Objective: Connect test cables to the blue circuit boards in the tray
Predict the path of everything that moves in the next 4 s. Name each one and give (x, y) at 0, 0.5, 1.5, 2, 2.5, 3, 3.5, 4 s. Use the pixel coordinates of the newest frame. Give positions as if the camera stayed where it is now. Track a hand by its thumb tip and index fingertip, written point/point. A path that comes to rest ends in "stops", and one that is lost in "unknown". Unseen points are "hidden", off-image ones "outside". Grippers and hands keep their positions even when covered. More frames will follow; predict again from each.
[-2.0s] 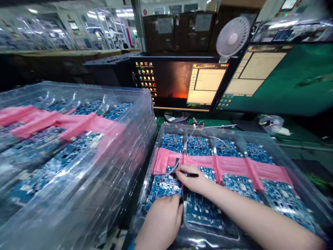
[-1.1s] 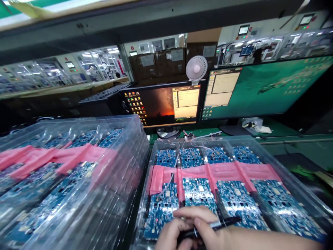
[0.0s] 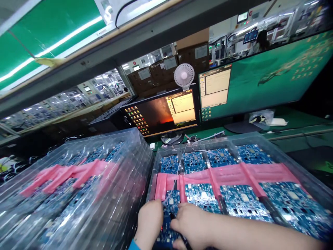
black marker pen: (177, 228) (176, 198) (186, 187) (187, 187) (182, 185) (183, 185) stops
black marker cap: hidden (168, 185) (178, 170) stops
white test cable: (177, 174) (174, 164) (178, 166) (179, 166) (179, 167) (178, 168) (179, 167) (181, 167)
left hand: (159, 205)/(159, 210) (161, 171)/(160, 175) (166, 161)/(164, 162) (168, 162)/(164, 163) stops
right hand: outside/(178, 231) (174, 209)/(173, 198) (182, 184)/(177, 177) (181, 184)/(177, 178) (178, 185)/(177, 179) (179, 183)/(177, 179) stops

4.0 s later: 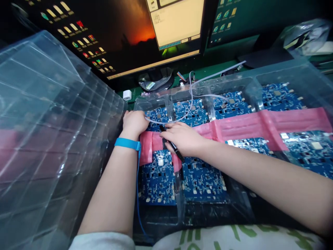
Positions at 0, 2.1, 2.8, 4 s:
black marker pen: (173, 146) hidden outside (309, 104)
black marker cap: (162, 128) hidden (241, 138) (222, 124)
left hand: (149, 118)/(144, 120) (252, 165)/(247, 135) (239, 144)/(239, 141) (224, 126)/(222, 122)

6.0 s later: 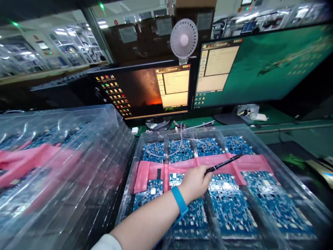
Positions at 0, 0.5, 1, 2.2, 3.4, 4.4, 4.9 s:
black marker pen: (223, 164) (221, 159) (239, 188) (223, 179) (224, 179) (220, 178) (221, 179)
black marker cap: (209, 171) (209, 167) (218, 180) (207, 172) (207, 171) (204, 172) (204, 172)
white test cable: (197, 141) (197, 141) (197, 141) (228, 142) (228, 142) (220, 150) (220, 150)
left hand: (211, 173)/(210, 173) (208, 171)/(208, 171) (214, 181)/(212, 177) (207, 173)/(207, 167) (205, 173)/(207, 166) (205, 174)/(206, 167) (205, 176)/(206, 167)

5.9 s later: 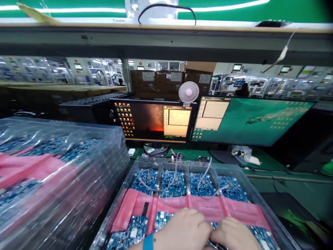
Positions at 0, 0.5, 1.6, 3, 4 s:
black marker pen: (214, 245) (204, 244) (157, 171) (187, 200) (152, 224)
black marker cap: hidden hidden hidden (167, 206) (145, 203)
left hand: (213, 249)/(204, 236) (189, 249)/(181, 235) (153, 206)/(155, 209) (167, 212)/(171, 204) (142, 177)/(140, 181)
right hand: (211, 246)/(209, 243) outside/(201, 245) (153, 170)/(155, 176) (174, 191)/(168, 194) (145, 223)/(142, 210)

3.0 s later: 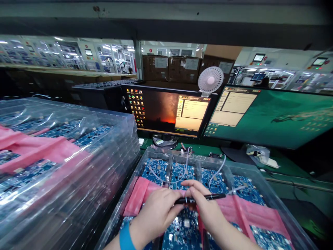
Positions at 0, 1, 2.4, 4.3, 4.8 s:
black marker pen: (204, 198) (163, 215) (254, 249) hidden hidden
black marker cap: (181, 201) (156, 193) (222, 208) hidden hidden
white test cable: (166, 182) (169, 183) (192, 183) (195, 182) (195, 182)
left hand: (181, 207)/(185, 199) (152, 167)/(149, 170) (179, 168)/(178, 168) unknown
right hand: (189, 186)/(182, 188) (156, 212)/(153, 199) (235, 237)/(221, 218) unknown

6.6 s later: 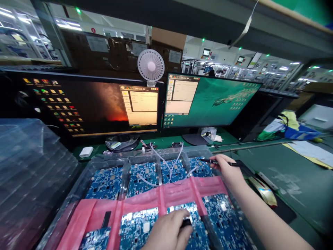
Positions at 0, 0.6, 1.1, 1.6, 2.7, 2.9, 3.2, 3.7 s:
black marker pen: (221, 162) (213, 206) (210, 220) (189, 200) stops
black marker cap: (186, 222) (182, 216) (184, 225) (177, 207) (177, 205) stops
white test cable: (188, 174) (188, 174) (188, 174) (188, 174) (208, 188) (209, 203) stops
left hand: (187, 229)/(189, 218) (184, 221)/(188, 214) (187, 229)/(194, 225) (175, 211)/(179, 206) (177, 208)/(178, 205) stops
right hand: (215, 158)/(210, 161) (202, 195)/(197, 207) (194, 206)/(180, 211) (207, 170)/(203, 165) (219, 190)/(222, 195) (225, 212)/(230, 221) (224, 211)/(228, 219) (223, 212)/(227, 219)

